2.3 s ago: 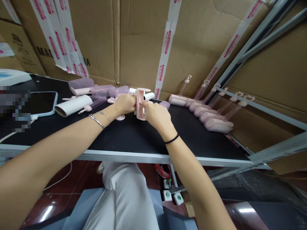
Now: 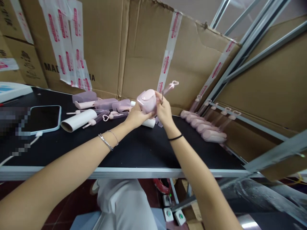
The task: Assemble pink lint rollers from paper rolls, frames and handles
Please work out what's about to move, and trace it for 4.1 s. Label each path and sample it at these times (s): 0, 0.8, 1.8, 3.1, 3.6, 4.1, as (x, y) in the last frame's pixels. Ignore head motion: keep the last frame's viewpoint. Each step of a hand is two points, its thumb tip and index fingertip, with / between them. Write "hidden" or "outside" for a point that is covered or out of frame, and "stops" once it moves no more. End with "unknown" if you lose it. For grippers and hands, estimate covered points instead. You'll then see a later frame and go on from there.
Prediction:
pink roller frame with heart-tipped handle: (151, 99) (180, 115) (152, 99) (153, 130) (147, 129) (145, 127)
translucent purple roller cover: (146, 103) (168, 132) (153, 121) stops
white paper roll: hidden hidden (146, 105) (157, 128) (151, 124) (149, 122)
thin metal tool: (163, 95) (192, 108) (180, 105) hidden hidden hidden
left hand: (155, 114)/(148, 101) (157, 129)/(168, 125) (149, 98)/(142, 96) (162, 111)/(158, 111) (153, 109)/(151, 110) (144, 111)/(147, 110)
right hand: (161, 97)/(157, 91) (190, 109)/(186, 104) (170, 100)/(169, 98) (149, 124)/(149, 114) (143, 122)/(146, 116) (142, 118)/(147, 115)

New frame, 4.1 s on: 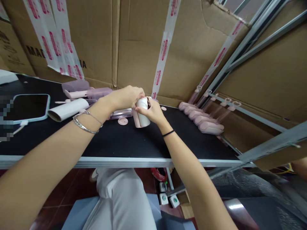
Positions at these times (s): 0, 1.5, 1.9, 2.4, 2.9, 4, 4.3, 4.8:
pink roller frame with heart-tipped handle: (137, 117) (123, 128) stops
white paper roll: (143, 112) (146, 105) (143, 102) (142, 103) (142, 103) (132, 95) (132, 93) (149, 119)
thin metal tool: hidden (157, 101) (152, 100) (152, 101) (153, 104) (157, 110) (156, 101) (161, 113)
left hand: (138, 101)/(142, 100) (146, 104)/(145, 93) (143, 107)/(147, 94) (143, 108)/(146, 96) (142, 109)/(144, 97) (135, 95)/(131, 90) (136, 94)/(129, 81) (128, 105)/(127, 102)
right hand: (135, 108)/(140, 105) (149, 95)/(149, 98) (152, 101)/(150, 103) (153, 104)/(150, 106) (153, 104)/(151, 106) (145, 107)/(143, 108) (156, 102)/(153, 104) (153, 107)/(156, 114)

